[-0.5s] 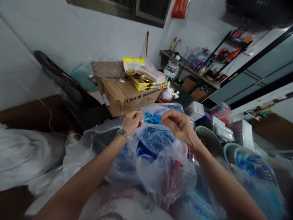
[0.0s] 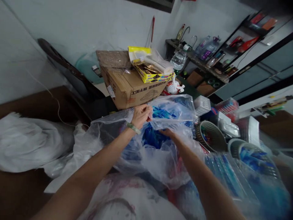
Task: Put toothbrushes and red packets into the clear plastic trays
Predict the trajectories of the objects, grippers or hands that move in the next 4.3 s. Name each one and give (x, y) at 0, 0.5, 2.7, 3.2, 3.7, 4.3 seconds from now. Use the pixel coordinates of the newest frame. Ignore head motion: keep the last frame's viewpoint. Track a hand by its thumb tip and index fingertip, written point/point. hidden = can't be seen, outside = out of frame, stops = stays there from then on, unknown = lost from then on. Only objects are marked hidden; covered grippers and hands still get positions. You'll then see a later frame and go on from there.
clear plastic bag: (167, 114) (166, 112) (162, 116) (162, 115) (161, 117) (162, 114)
bunch of blue toothbrushes: hidden hidden hidden (148, 139) (148, 140) (156, 136)
left hand: (152, 108)/(152, 113) (153, 111)/(151, 116) (145, 114)/(145, 121) stops
right hand: (155, 129)/(159, 130) (145, 131)/(146, 130) (141, 138)/(143, 135) (144, 145)/(154, 139) (145, 145)/(149, 140) (147, 139)/(154, 138)

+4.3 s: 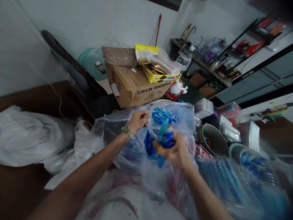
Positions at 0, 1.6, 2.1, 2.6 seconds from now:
bunch of blue toothbrushes: hidden hidden (148, 136) (154, 137)
left hand: (151, 115)/(149, 121) (152, 113)/(150, 119) (154, 114)/(152, 119) (154, 110)/(152, 116)
right hand: (155, 142)/(162, 141) (147, 140)/(149, 137) (146, 137)/(149, 134) (151, 140)/(152, 132)

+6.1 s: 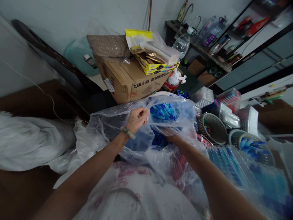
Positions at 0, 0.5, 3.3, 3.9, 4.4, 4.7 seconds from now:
bunch of blue toothbrushes: hidden hidden hidden (150, 134) (167, 140) (172, 123)
left hand: (149, 111)/(147, 119) (149, 111)/(147, 118) (152, 112)/(150, 118) (150, 110)/(149, 114) (151, 107)/(150, 113) (150, 111)/(148, 117)

